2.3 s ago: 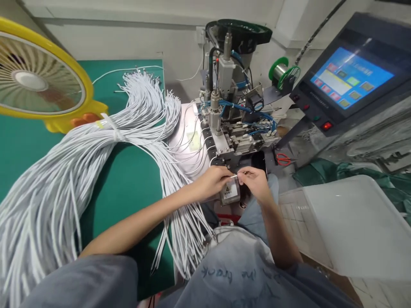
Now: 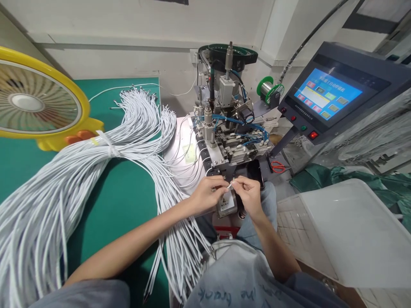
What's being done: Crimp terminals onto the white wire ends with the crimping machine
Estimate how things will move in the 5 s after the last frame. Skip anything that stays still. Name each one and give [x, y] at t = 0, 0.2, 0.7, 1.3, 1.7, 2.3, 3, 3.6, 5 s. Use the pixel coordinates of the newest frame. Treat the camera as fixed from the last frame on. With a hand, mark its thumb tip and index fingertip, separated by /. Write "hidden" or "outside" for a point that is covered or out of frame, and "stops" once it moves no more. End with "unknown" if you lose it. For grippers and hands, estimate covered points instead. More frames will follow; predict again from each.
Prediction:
white wire: [229, 187] [230, 188] [229, 184] [229, 185] [227, 184] [227, 182] [223, 177] [223, 175] [214, 178]
left hand: [229, 188]/[231, 192] [230, 189]/[233, 192] [225, 187]/[229, 189] [227, 188]/[231, 191] [226, 186]/[229, 191] [225, 185]/[229, 188] [215, 183]/[222, 179] [213, 186]/[223, 176] [206, 183]/[208, 184]
right hand: [232, 182]/[230, 187] [232, 186]/[231, 189] [232, 182]/[228, 184] [233, 181]/[232, 189] [233, 180]/[229, 179] [234, 178]/[232, 182] [229, 176]/[228, 179] [227, 176]/[228, 179] unknown

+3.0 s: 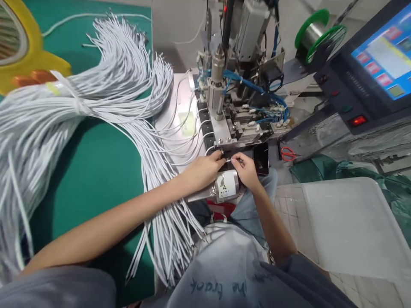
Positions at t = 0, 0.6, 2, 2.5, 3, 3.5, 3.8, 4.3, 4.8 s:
white wire: [227, 161] [227, 160] [216, 161] [206, 148] [207, 146] [209, 149] [210, 147] [209, 150] [206, 145]
left hand: [215, 166]/[224, 163] [212, 169]/[226, 159] [204, 165]/[207, 166] [201, 153]/[204, 151] [206, 153]/[206, 148] [208, 153]/[208, 146] [207, 153]/[208, 147] [208, 153]/[206, 150] [207, 148]/[205, 157]

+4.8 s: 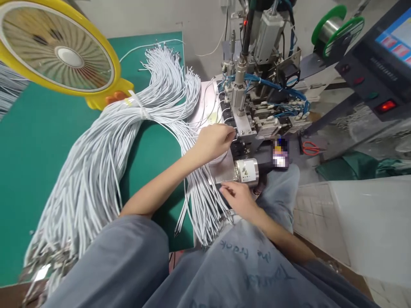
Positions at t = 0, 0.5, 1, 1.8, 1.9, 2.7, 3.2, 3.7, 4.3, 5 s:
white wire: [217, 186] [224, 182] [267, 161] [264, 161] [264, 161] [261, 158] [260, 156] [261, 152] [246, 147] [246, 148]
left hand: [231, 134]/[229, 142] [253, 151]/[252, 156] [263, 164]/[264, 166] [260, 164]/[266, 166] [262, 166]/[267, 167] [258, 161]/[262, 164] [261, 160]/[261, 164] [259, 157]/[259, 163] [241, 150]/[241, 155] [234, 153]/[244, 149]
right hand: [224, 188]/[219, 184] [225, 179]/[218, 178] [274, 164]/[271, 161] [267, 160]/[261, 167] [267, 159]/[260, 166] [262, 157]/[258, 158] [263, 153]/[261, 145] [266, 150]/[263, 153] [250, 148]/[249, 149] [249, 147]/[248, 150]

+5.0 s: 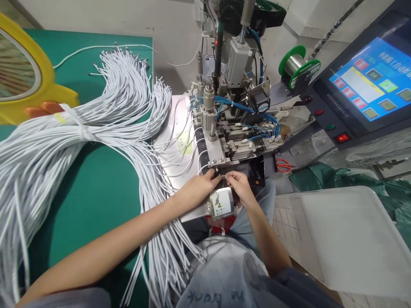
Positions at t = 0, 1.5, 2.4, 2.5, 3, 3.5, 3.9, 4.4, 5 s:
white wire: [222, 177] [205, 170] stops
white wire: hidden [188, 231] [205, 238] [234, 220] [230, 195] stops
left hand: [209, 183]/[220, 176] [200, 176]/[203, 174] [238, 216]/[233, 208] [239, 218]/[238, 207] [230, 197]/[232, 202] [228, 197]/[231, 203] [222, 198]/[230, 199] [228, 200]/[232, 201] [227, 196]/[231, 199]
right hand: [225, 176]/[225, 179] [185, 233]/[189, 244] [206, 231]/[202, 234] [220, 218]/[218, 223] [238, 201]/[232, 192] [232, 196]/[229, 194] [233, 197]/[230, 200] [234, 195]/[227, 198] [234, 191]/[231, 201]

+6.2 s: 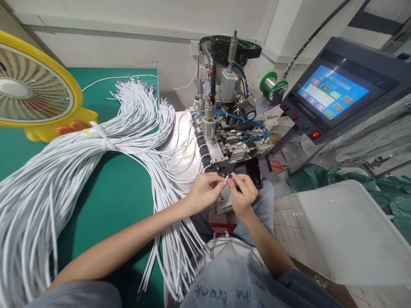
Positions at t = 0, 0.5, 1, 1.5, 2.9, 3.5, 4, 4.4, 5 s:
white wire: [226, 179] [226, 178] [226, 179] [228, 180] [223, 174] [221, 174] [208, 169] [212, 171] [207, 169]
white wire: hidden hidden hidden hidden hidden hidden hidden [200, 219] [233, 181]
left hand: [225, 181]/[227, 189] [224, 181]/[228, 186] [224, 181]/[227, 187] [226, 185]/[229, 189] [211, 181]/[222, 175] [211, 182]/[217, 179] [202, 176]/[205, 175] [213, 179]/[211, 182] [228, 182]/[233, 182]
right hand: [230, 180]/[228, 174] [229, 179]/[227, 174] [229, 178]/[229, 177] [232, 177]/[234, 181] [224, 173]/[226, 177] [223, 171]/[226, 178] [214, 211]/[211, 215] [204, 224]/[199, 229] [234, 185]/[232, 180]

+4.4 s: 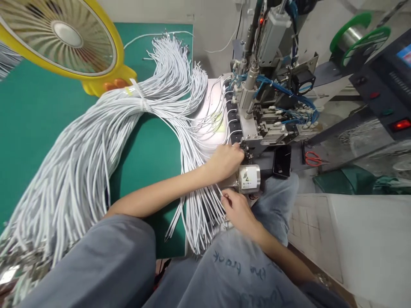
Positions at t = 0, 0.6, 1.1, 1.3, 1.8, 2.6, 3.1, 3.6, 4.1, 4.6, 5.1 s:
white wire: [220, 192] [265, 162] [266, 160] [265, 161] [264, 161] [265, 161] [264, 159] [264, 162] [262, 159] [260, 158] [259, 159]
white wire: hidden [255, 173] [229, 194] stops
left hand: [239, 156]/[236, 159] [260, 161]/[264, 163] [260, 162]/[265, 165] [261, 162]/[265, 167] [261, 164]/[266, 167] [260, 164]/[267, 164] [260, 162]/[266, 164] [263, 163]/[257, 166] [262, 159]/[253, 166] [254, 158]/[249, 165] [258, 163]/[260, 164]
right hand: [224, 197]/[218, 200] [265, 166]/[263, 160] [270, 166]/[265, 159] [271, 164]/[266, 161] [267, 161]/[263, 162] [269, 162]/[262, 160] [270, 158]/[263, 162] [272, 163]/[262, 158] [268, 163]/[258, 161] [265, 160]/[261, 170] [263, 155]/[256, 161]

